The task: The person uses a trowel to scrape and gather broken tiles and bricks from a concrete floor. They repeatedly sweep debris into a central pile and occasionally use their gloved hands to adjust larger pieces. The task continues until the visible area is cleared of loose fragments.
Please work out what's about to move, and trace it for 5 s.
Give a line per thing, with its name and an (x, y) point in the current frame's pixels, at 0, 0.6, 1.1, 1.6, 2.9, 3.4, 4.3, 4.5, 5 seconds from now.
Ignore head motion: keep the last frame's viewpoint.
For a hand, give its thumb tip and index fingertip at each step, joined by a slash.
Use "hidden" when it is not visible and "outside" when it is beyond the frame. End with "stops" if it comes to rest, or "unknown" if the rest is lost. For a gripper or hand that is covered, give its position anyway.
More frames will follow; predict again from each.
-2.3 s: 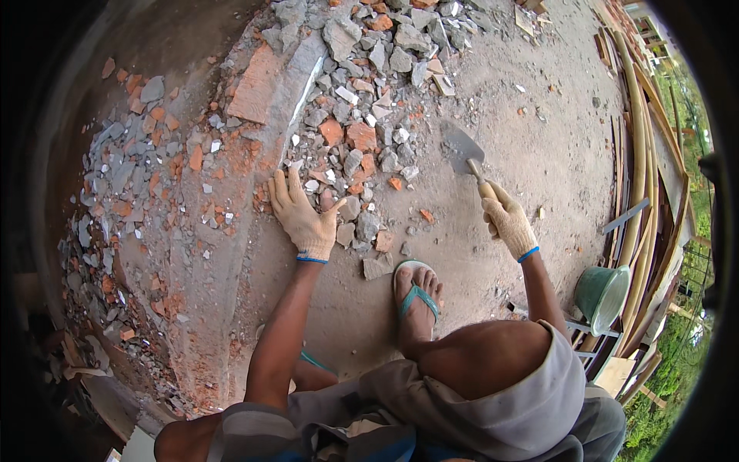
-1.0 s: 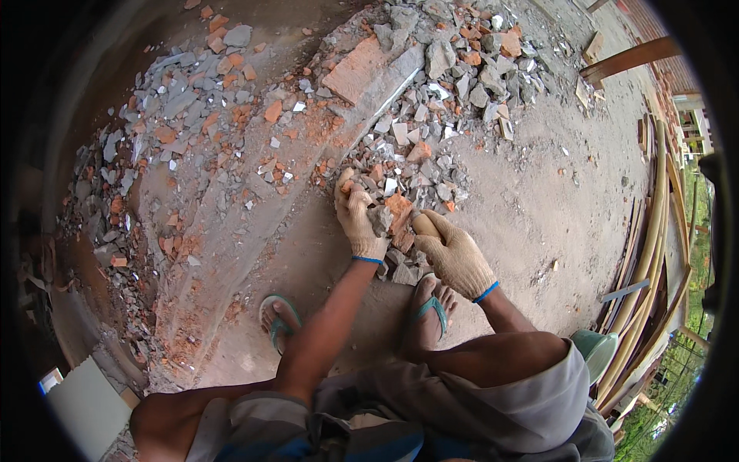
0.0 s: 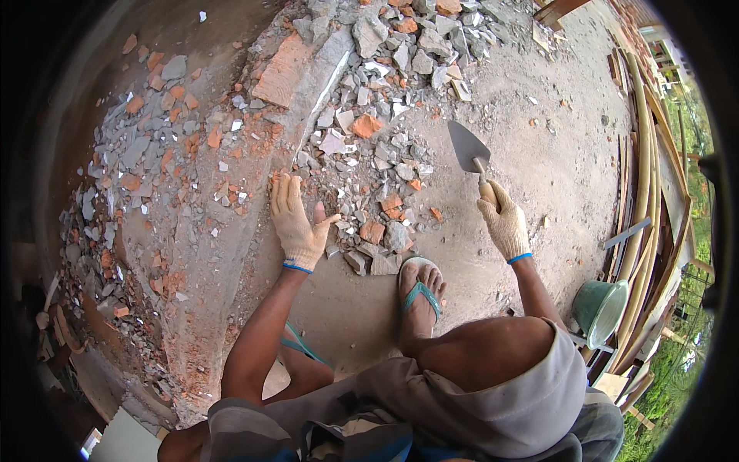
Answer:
steel trowel with wooden handle: (477, 161) (398, 112) (409, 116) (368, 144) (124, 95) (504, 189) (387, 247) (375, 216) (175, 93)
handful of tile and mortar fragments: (346, 133) (348, 135) (344, 163) (341, 177) hidden hidden hidden hidden hidden
handful of orange brick fragments: (386, 216) (386, 216) (386, 216) (386, 216) (386, 216) (386, 216) (366, 206) (346, 180) hidden
left hand: (332, 208)/(292, 176) (331, 183)/(287, 170) (340, 188)/(289, 170) (336, 189)/(293, 170) (75, 117)/(47, 163) (344, 236)/(308, 198) (355, 213)/(346, 193) (340, 181)/(325, 165) (85, 141)/(67, 154)
right hand: (477, 196)/(486, 178) (419, 158)/(418, 127) (442, 164)/(438, 133) (397, 189)/(388, 156) (144, 138)/(161, 122) (496, 231)/(502, 216) (395, 267)/(397, 248) (381, 247)/(386, 216) (217, 140)/(229, 115)

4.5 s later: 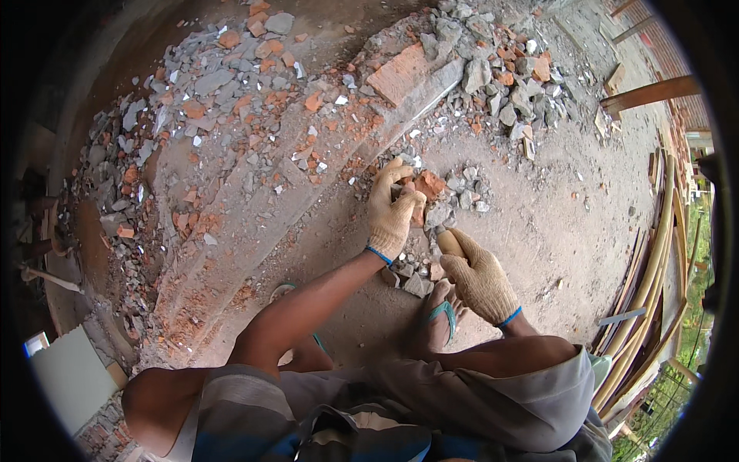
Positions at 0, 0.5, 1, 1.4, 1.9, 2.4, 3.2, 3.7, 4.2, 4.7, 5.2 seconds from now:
steel trowel with wooden handle: (440, 229) (318, 41) (399, 302) (390, 241) (425, 262) (483, 205) (556, 201) (462, 186) (451, 207) outside (433, 229)
handful of grey rubble: hidden hidden hidden hidden hidden hidden (458, 157) (445, 168) (435, 172) (281, 7) hidden
left hand: (415, 188)/(405, 169) (190, 37)/(156, 42) (352, 146)/(351, 91) (312, 135)/(314, 85) (324, 143)/(333, 96) (380, 190)/(398, 155) (431, 178)/(415, 130) (451, 173)/(428, 127) (449, 178)/(424, 147) outside/(175, 18) (384, 112)/(372, 68)
right hand: (440, 256)/(445, 232) (345, 103)/(353, 87) (437, 304)/(426, 310) (432, 235)/(417, 249) (469, 256)/(456, 268) (517, 223)/(501, 230) (546, 220)/(548, 219) (457, 201)/(466, 193) (443, 229)/(456, 212) (333, 40)/(356, 23) (463, 260)/(453, 232)

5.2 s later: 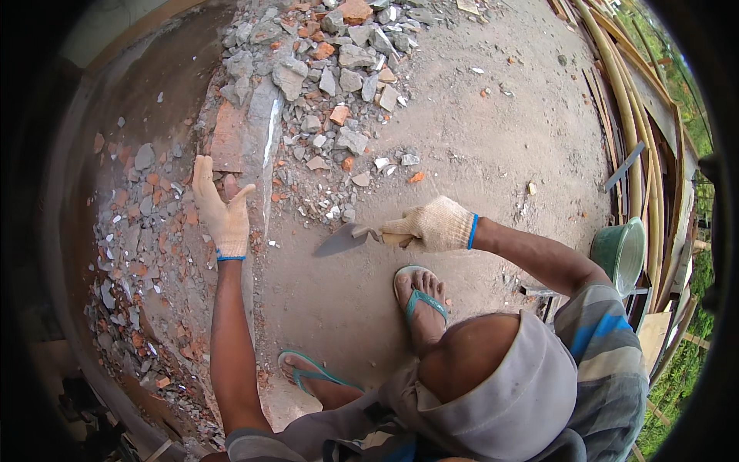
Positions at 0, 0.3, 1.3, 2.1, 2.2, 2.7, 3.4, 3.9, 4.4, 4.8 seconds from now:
steel trowel with wooden handle: (358, 236) (344, 107) (400, 81) (351, 189) (354, 197) (332, 195) (363, 146) (436, 50) (388, 89) (471, 9)
handful of concrete and brick pieces: hidden hidden (341, 120) (321, 171) (323, 178) (295, 174) hidden hidden hidden hidden
left hand: (241, 179)/(202, 159) (295, 196)/(256, 162) (335, 166)/(284, 153) (342, 170)/(294, 156) (343, 177)/(300, 164) (308, 171)/(269, 167) (231, 218)/(186, 197) (339, 201)/(288, 174) (337, 177)/(286, 156) (327, 181)/(289, 162)
right hand: (406, 241)/(379, 224) (384, 145)/(380, 115) (402, 116)/(406, 100) (359, 206)/(359, 182) (361, 213)/(363, 190) (335, 223)/(336, 186) (388, 188)/(395, 162) (447, 74)/(452, 66) (439, 121)/(433, 97) (470, 29)/(474, 20)

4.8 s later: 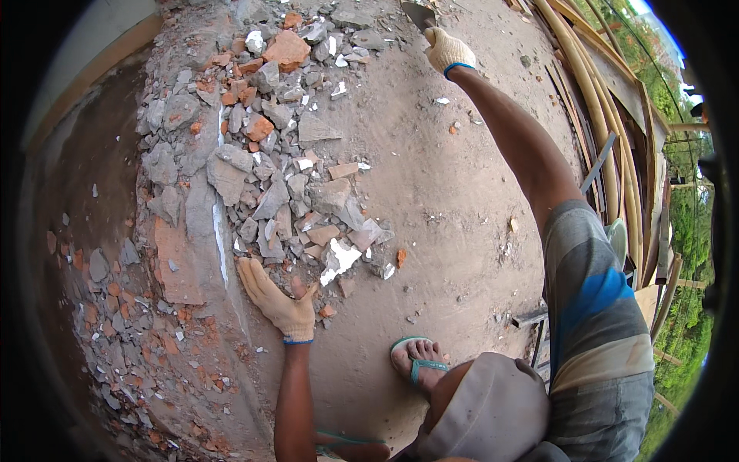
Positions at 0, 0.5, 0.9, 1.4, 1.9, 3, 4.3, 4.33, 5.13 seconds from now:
steel trowel with wooden handle: (424, 20) (417, 59) (460, 22) (423, 93) (366, 13) (369, 145) (56, 326) (67, 323) (424, 219)
large orange brick chunk: (286, 50) (286, 50) (286, 50) (286, 50) (286, 50) (301, 117) (78, 415) (78, 415) hidden
left hand: (297, 274)/(250, 259) (292, 280)/(249, 261) (292, 280)/(250, 262) (289, 282)/(250, 265) (293, 280)/(252, 262) (342, 122)/(268, 97) unknown
right hand: (425, 45)/(428, 32) (447, 98)/(446, 74) (463, 41)/(465, 32) (464, 125)/(453, 100) (375, 41)/(375, 26) (380, 173)/(381, 140) (105, 347)/(83, 304) (114, 346)/(90, 301) (429, 278)/(439, 250)

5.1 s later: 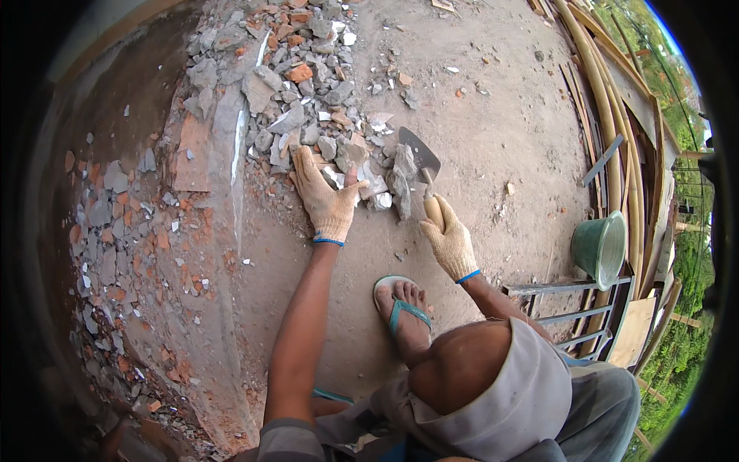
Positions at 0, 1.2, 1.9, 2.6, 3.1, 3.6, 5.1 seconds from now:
steel trowel with wooden handle: (425, 167) (260, 184) (398, 156) (333, 202) (435, 100) (356, 161) (203, 215)
handful of grey and white rubble: (367, 171) (241, 182) hidden hidden hidden hidden hidden
grey lump with white edge: hidden hidden (392, 251) (316, 210) (293, 206) (307, 200) hidden
left hand: (359, 169)/(300, 148) (241, 181)/(217, 184) (339, 255)/(285, 214) (331, 221)/(291, 189) (335, 218)/(267, 209) (302, 192)/(253, 190) (130, 237)/(92, 242)
right hand: (423, 223)/(436, 201) (308, 249)/(305, 200) (412, 212)/(421, 187) (352, 252)/(356, 219) (431, 134)/(441, 123) (365, 183)/(360, 151) (265, 254)/(241, 209)

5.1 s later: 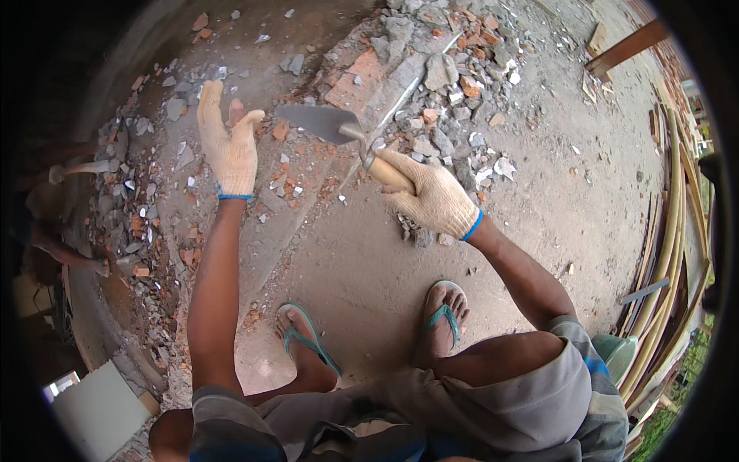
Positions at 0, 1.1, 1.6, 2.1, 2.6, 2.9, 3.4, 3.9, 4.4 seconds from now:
steel trowel with wooden handle: (346, 133) (515, 103) (470, 156) (431, 213) (362, 124) (253, 27) (446, 264) (528, 127) (464, 120)
small bright orange brick piece: (470, 87) (470, 87) (470, 87) (470, 87) (470, 87) (470, 87) (470, 87) (470, 87) (457, 132)
handful of grey concrete shards: (445, 141) (445, 141) (431, 147) (423, 179) (337, 101) (198, 72) hidden hidden hidden
left hand: (258, 106)/(214, 86) (423, 174)/(370, 148) (428, 158)/(379, 137) (405, 178)/(391, 150) (307, 106)/(318, 99) (151, 81)/(142, 91) (390, 205)/(370, 167) (413, 189)/(368, 155) (431, 156)/(377, 138)
right hand: (381, 198)/(381, 151) (506, 130)/(513, 125) (472, 176)/(475, 153) (431, 236)/(438, 219) (369, 160)/(383, 136) (269, 69)/(285, 46) (480, 296)/(473, 266) (522, 153)/(526, 151) (468, 158)/(471, 143)

